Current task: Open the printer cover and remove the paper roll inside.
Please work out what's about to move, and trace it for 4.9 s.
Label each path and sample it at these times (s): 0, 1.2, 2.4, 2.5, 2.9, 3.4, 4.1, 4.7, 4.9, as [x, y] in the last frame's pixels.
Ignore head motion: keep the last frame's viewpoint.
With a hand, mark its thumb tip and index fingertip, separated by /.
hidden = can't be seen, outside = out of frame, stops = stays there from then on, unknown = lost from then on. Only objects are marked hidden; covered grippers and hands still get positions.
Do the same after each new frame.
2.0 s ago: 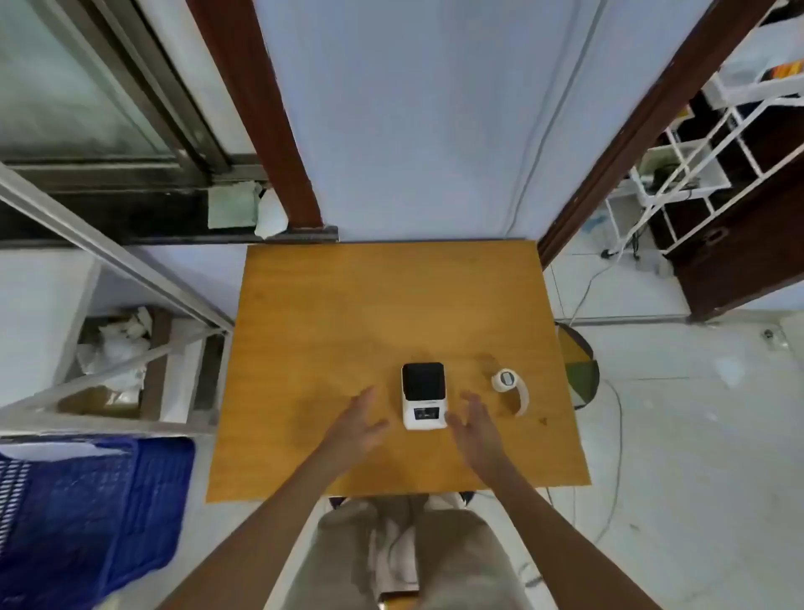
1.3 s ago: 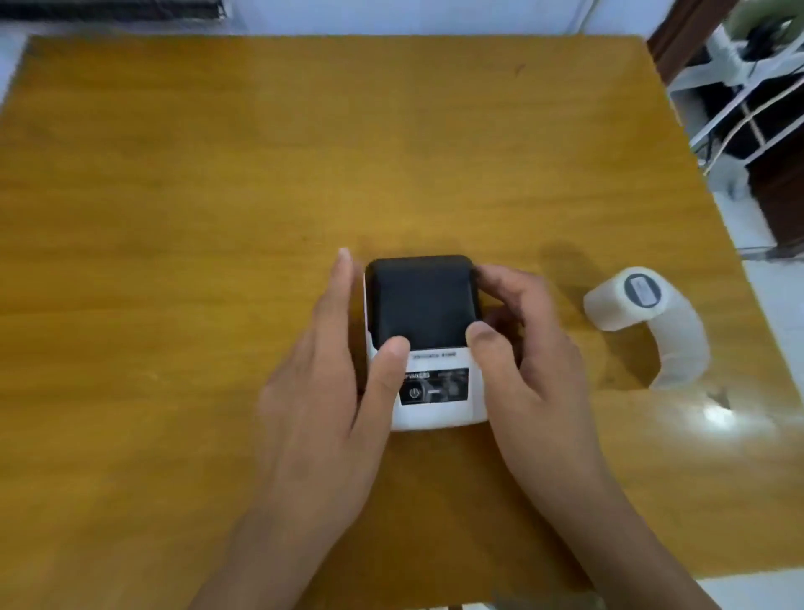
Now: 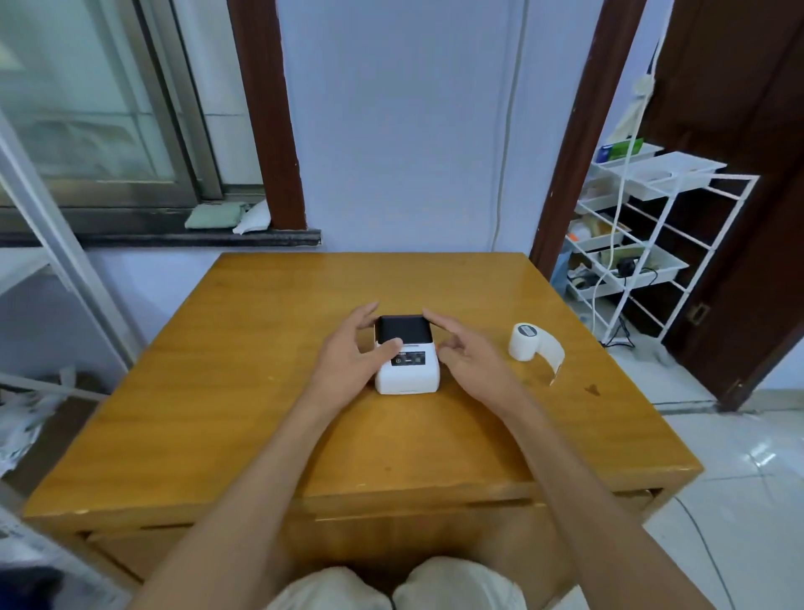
left hand: [402, 338]/[378, 302] [386, 342]/[395, 322] [391, 342]/[375, 300] [392, 342]/[376, 299] [392, 343]/[380, 297] [391, 342]/[379, 298] [390, 344]/[391, 321] stops
right hand: [444, 346]/[426, 307] [447, 361]/[417, 317] [425, 335]/[422, 317] [425, 329]/[423, 316] [426, 294]/[426, 307] [421, 271]/[415, 296] [441, 272]/[448, 289] [403, 333]/[397, 325] [404, 334]/[403, 326]

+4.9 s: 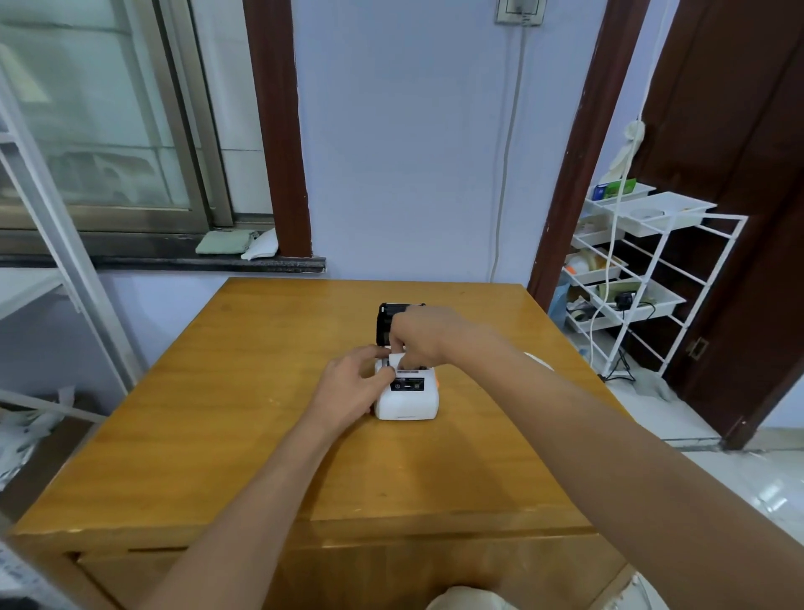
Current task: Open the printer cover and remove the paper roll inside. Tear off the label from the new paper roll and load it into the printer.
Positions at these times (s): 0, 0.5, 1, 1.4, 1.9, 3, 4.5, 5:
white label printer with black cover: [407, 380] [407, 377] [409, 373] [410, 374] [409, 373] [401, 332] stops
thin white paper roll: [401, 361] [404, 341] [457, 364] stops
thick white paper roll with label: [535, 360] [535, 360] [537, 367] [539, 371] [540, 376] [358, 375] [344, 372] [334, 377]
left hand: [389, 369]/[392, 352] [389, 369]/[397, 358] [391, 369]/[400, 360] [390, 368]/[400, 361] [389, 369]/[400, 361] [380, 367]/[382, 356] [343, 343]/[353, 347] [328, 338]/[353, 355]
right hand: [403, 360]/[402, 352] [410, 349]/[411, 341] [457, 367]/[461, 362] [457, 376]/[464, 361] [497, 379]/[520, 363] [370, 377]/[373, 342] [369, 384]/[350, 363] [328, 384]/[331, 348]

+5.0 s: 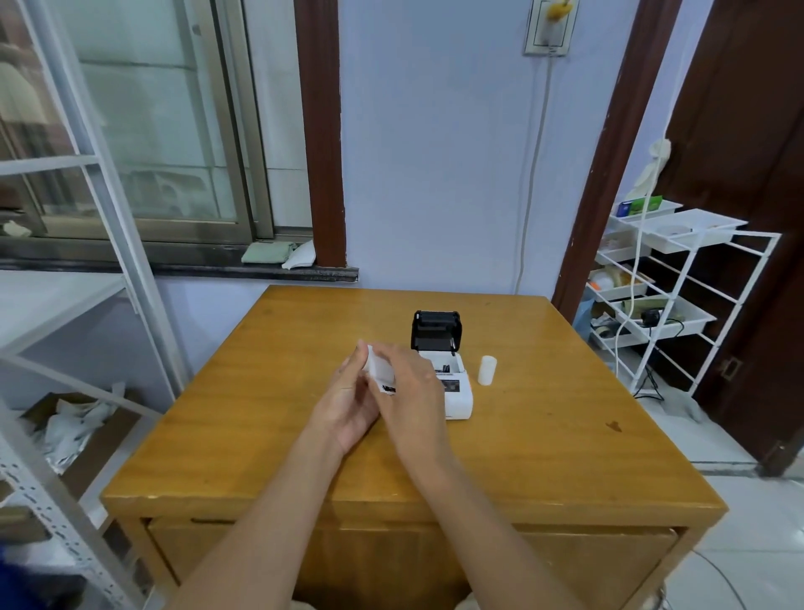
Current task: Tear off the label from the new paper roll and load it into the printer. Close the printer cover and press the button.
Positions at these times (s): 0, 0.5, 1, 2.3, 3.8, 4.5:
thick white paper roll with label: [381, 369] [448, 345] [454, 348] [434, 359] stops
left hand: [371, 337]/[389, 356] [393, 348]/[397, 353] [446, 392]/[443, 369] [442, 390]/[419, 340] [436, 377]/[424, 326] [438, 381]/[396, 318]
right hand: [369, 379]/[373, 347] [441, 351]/[444, 338] [450, 353]/[450, 337] [438, 358]/[429, 349] [453, 368]/[446, 367] [445, 329]/[435, 324]

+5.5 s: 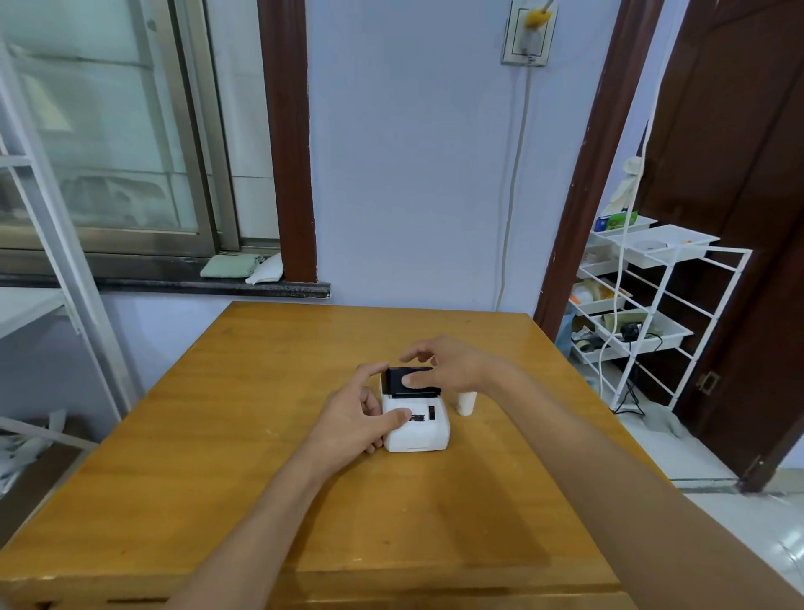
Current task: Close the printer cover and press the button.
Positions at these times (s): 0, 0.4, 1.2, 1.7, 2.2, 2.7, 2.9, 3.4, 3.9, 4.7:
left hand: [407, 412]/[389, 361] [408, 413]/[391, 365] [408, 410]/[395, 366] [393, 385]/[394, 365] [394, 413]/[392, 365] [406, 397]/[394, 366] [404, 410]/[394, 365] stops
right hand: [402, 380]/[399, 362] [398, 385]/[394, 373] [398, 386]/[395, 371] [445, 375]/[425, 355] [438, 408]/[432, 377] [423, 408]/[429, 382] [428, 411]/[431, 378] [433, 408]/[435, 367] stops

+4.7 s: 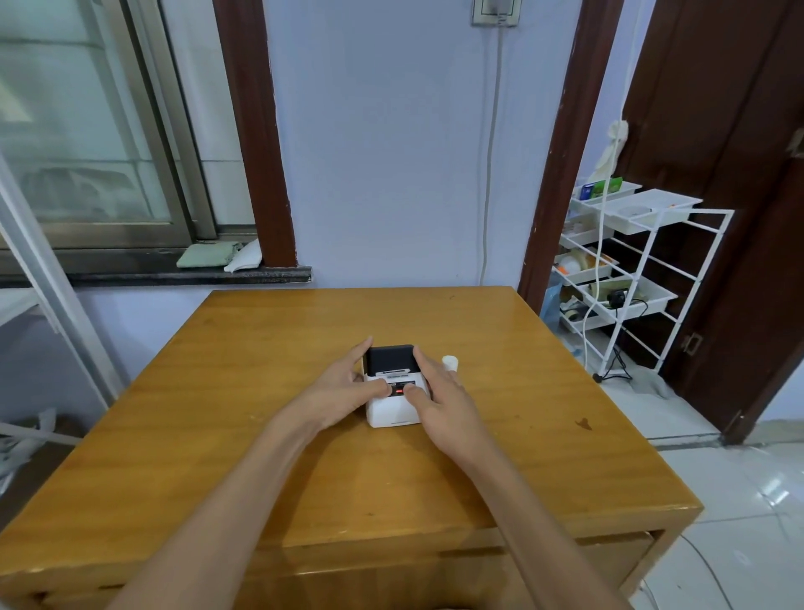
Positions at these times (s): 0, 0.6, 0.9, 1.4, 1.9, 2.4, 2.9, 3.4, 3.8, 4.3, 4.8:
left hand: [388, 388]/[375, 336] [387, 390]/[362, 347] [383, 391]/[361, 349] [382, 393]/[363, 350] [384, 391]/[365, 349] [386, 393]/[365, 352] [383, 390]/[371, 352] stops

